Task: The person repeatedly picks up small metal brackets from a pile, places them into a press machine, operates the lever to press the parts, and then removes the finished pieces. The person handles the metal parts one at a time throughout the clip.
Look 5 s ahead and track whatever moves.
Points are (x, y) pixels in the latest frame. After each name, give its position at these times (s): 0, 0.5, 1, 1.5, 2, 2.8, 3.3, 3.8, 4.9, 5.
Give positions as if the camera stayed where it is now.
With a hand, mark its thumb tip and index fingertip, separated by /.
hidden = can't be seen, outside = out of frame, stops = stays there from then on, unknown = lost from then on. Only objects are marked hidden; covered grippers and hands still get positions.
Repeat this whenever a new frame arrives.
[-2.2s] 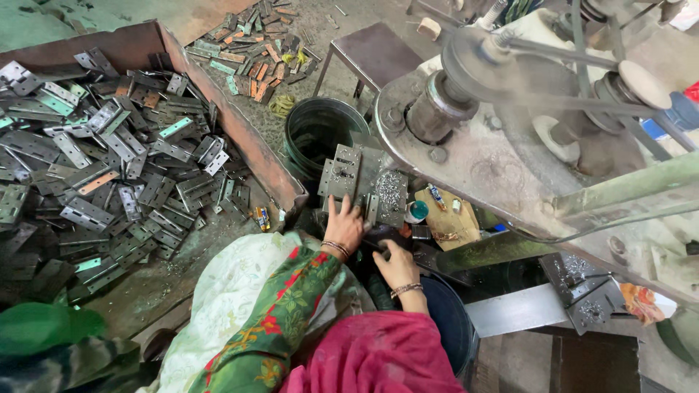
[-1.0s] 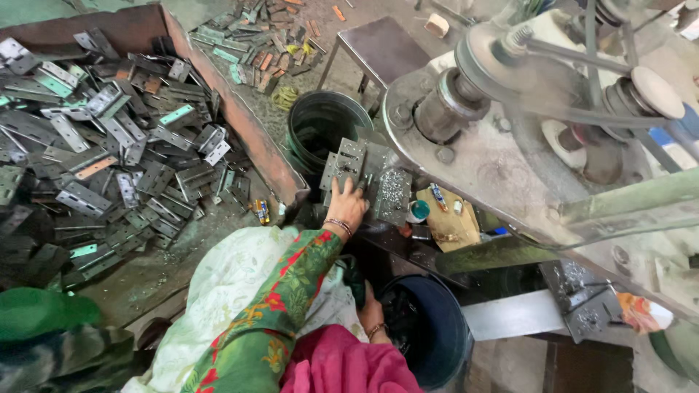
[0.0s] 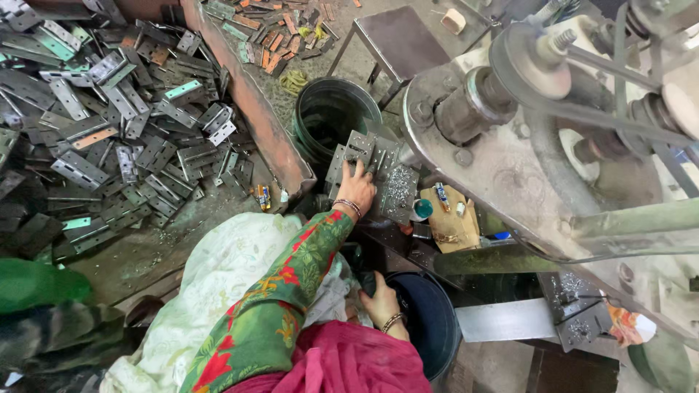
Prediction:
grey metal hinge: hidden hidden hidden hidden hidden hidden hidden (213, 191) (370, 229) (370, 230)
left hand: (369, 193)/(367, 188) (377, 182)/(374, 176) (205, 202)/(202, 193) (181, 198)/(170, 179) (230, 203)/(233, 189) (225, 223)/(224, 210) (213, 217)/(208, 206) (217, 199)/(207, 182) (364, 230)/(368, 205) (365, 228)/(369, 205)
right hand: (359, 293)/(372, 273) (365, 290)/(377, 269) (376, 291)/(391, 271) (376, 294)/(392, 275) (372, 292)/(387, 277) (370, 289)/(383, 272) (370, 289)/(384, 271) (365, 288)/(378, 269) (380, 243)/(381, 239) (381, 242)/(381, 239)

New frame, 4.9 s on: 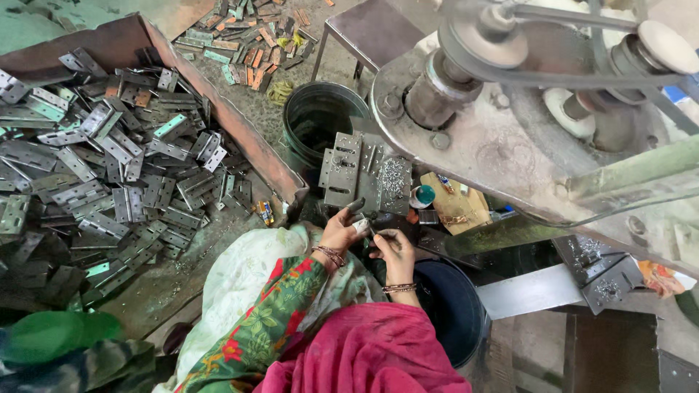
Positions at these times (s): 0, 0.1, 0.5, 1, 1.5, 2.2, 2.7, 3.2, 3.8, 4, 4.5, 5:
grey metal hinge: (367, 226) (368, 227) (372, 227) (382, 230) (513, 297) (408, 215) (360, 224) (356, 231) (372, 198) (370, 197) stops
left hand: (361, 227)/(362, 202) (363, 226)/(363, 202) (361, 229)/(362, 202) (367, 226)/(363, 200) (358, 227)/(362, 212) (360, 223)/(363, 208) (357, 226)/(358, 207) (347, 221)/(348, 205) (351, 212)/(343, 198) (365, 218)/(359, 205) (351, 214)/(343, 200) (354, 216)/(347, 202)
right hand: (379, 238)/(380, 234) (380, 237)/(380, 234) (377, 235)/(377, 235) (371, 246)/(371, 232) (485, 286)/(499, 259) (404, 233)/(400, 224) (366, 248)/(368, 237) (370, 239)/(364, 244) (393, 218)/(389, 217) (389, 251)/(392, 241) (363, 207)/(379, 197) (365, 209)/(376, 200)

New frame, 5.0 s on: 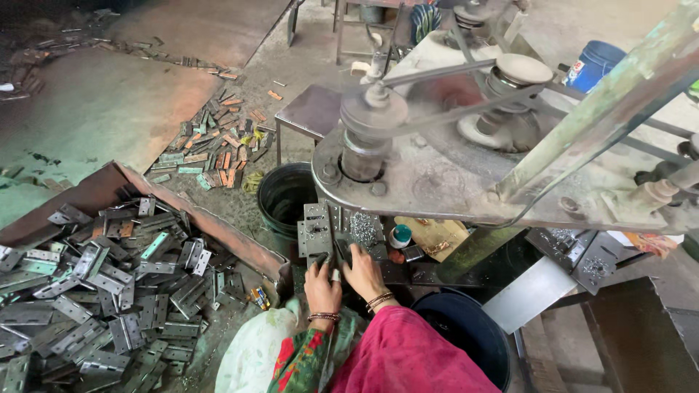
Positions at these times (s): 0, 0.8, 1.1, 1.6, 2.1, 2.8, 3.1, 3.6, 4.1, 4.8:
dark green wrapped lever handle: hidden hidden (377, 322) (374, 320) (377, 339) (374, 324) (367, 333) (359, 333) (370, 324) (371, 318)
grey metal hinge: (341, 250) (344, 253) (339, 247) (339, 236) (335, 225) (332, 217) (336, 217) (334, 216) (335, 228) (340, 270)
left hand: (335, 272)/(325, 261) (343, 270)/(339, 256) (345, 263)/(337, 261) (340, 253)/(338, 253) (338, 254)/(335, 253) (337, 244)/(334, 241) (339, 245)/(336, 243) (334, 235)/(333, 234) (336, 249)/(333, 246) (347, 276)/(342, 272)
right hand: (343, 262)/(351, 251) (350, 265)/(351, 243) (366, 303)/(370, 280) (373, 334)/(380, 301) (378, 348)/(385, 319) (376, 340)/(384, 314) (366, 345)/(371, 315) (368, 347)/(371, 319) (371, 339)/(378, 314) (371, 324)/(379, 300)

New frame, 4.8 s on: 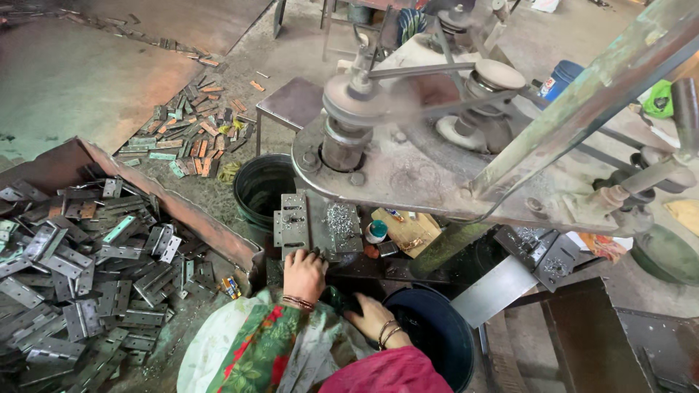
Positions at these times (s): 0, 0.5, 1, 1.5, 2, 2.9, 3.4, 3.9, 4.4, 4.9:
dark green wrapped lever handle: (347, 303) (336, 306) (336, 306) (344, 316) (345, 319) (338, 322) (335, 320) (329, 322) (328, 316) (327, 310)
grey metal hinge: (319, 258) (335, 238) (317, 245) (320, 229) (317, 223) (320, 208) (312, 208) stops
left hand: (325, 264)/(320, 260) (313, 245)/(308, 237) (322, 261)/(314, 251) (319, 245)/(314, 241) (319, 242)/(313, 240) (321, 235)/(316, 232) (253, 237)/(248, 230) (200, 294)/(186, 285) (204, 286)/(172, 285) (204, 278)/(167, 288)
right hand: (347, 312)/(355, 290) (345, 245)/(352, 234) (348, 285)/(352, 280) (349, 335)/(358, 310) (349, 338)/(356, 318) (345, 337)/(350, 313) (360, 329)/(367, 309) (357, 331)/(367, 310) (355, 329)/(362, 309) (350, 329)/(358, 308)

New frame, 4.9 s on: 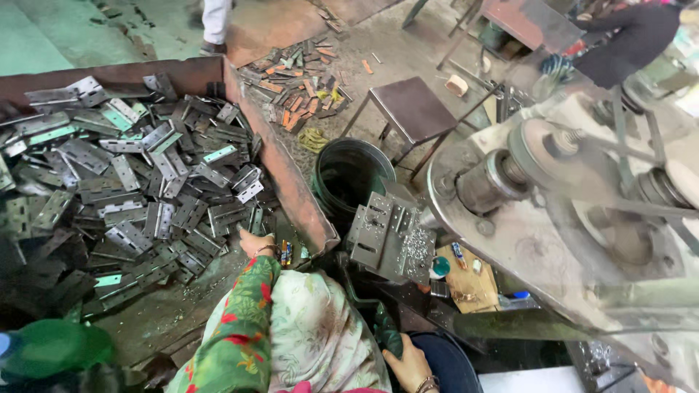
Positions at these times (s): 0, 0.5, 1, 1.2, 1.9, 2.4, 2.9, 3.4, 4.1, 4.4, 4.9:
dark green wrapped lever handle: (387, 331) (389, 334) (392, 332) (395, 331) (381, 342) (394, 334) (381, 338) (380, 342) (377, 338) (391, 343) (377, 345)
grey metal hinge: (256, 222) (385, 238) (404, 252) (403, 251) (399, 244) (400, 237) (403, 234) (409, 224) stops
left hand: (272, 233)/(239, 226) (387, 247)/(381, 220) (396, 278)/(397, 264) (396, 265)/(389, 255) (396, 255)/(388, 252) (394, 253)/(389, 249) (396, 252)/(394, 249) (393, 251)/(391, 243) (395, 245)/(391, 238) stops
right hand: (385, 353)/(398, 336) (382, 346)/(398, 330) (386, 345)/(402, 328) (387, 343)/(403, 325) (377, 358)/(393, 333) (386, 351)/(401, 330) (378, 348)/(394, 326) (371, 355)/(386, 332) (369, 355)/(384, 334) (382, 355)/(395, 340) (372, 357)/(390, 336)

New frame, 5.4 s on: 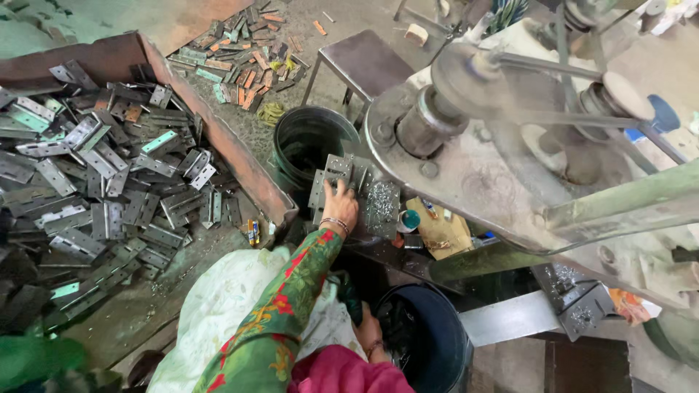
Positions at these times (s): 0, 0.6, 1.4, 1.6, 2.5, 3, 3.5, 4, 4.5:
dark green wrapped lever handle: (352, 302) (363, 293) (370, 300) (370, 300) (363, 301) (364, 302) (366, 302) (360, 300) (365, 294)
grey metal hinge: (360, 180) (356, 198) (365, 243) (384, 233) (359, 206) (360, 193) (359, 188) (366, 178) (361, 188)
left hand: (355, 210)/(352, 205) (351, 220)/(347, 216) (358, 240)/(354, 232) (362, 238)/(365, 232) (358, 222)/(355, 220) (353, 212)/(351, 207) (354, 214)/(352, 209) (360, 206)/(358, 199) (235, 207)/(229, 199)
right hand: (351, 316)/(362, 296) (359, 309)/(371, 292) (379, 270)/(388, 259) (390, 240)/(393, 234) (360, 317)/(372, 292) (357, 317)/(367, 298) (359, 310)/(369, 293) (352, 310)/(364, 290) (366, 310)/(377, 295)

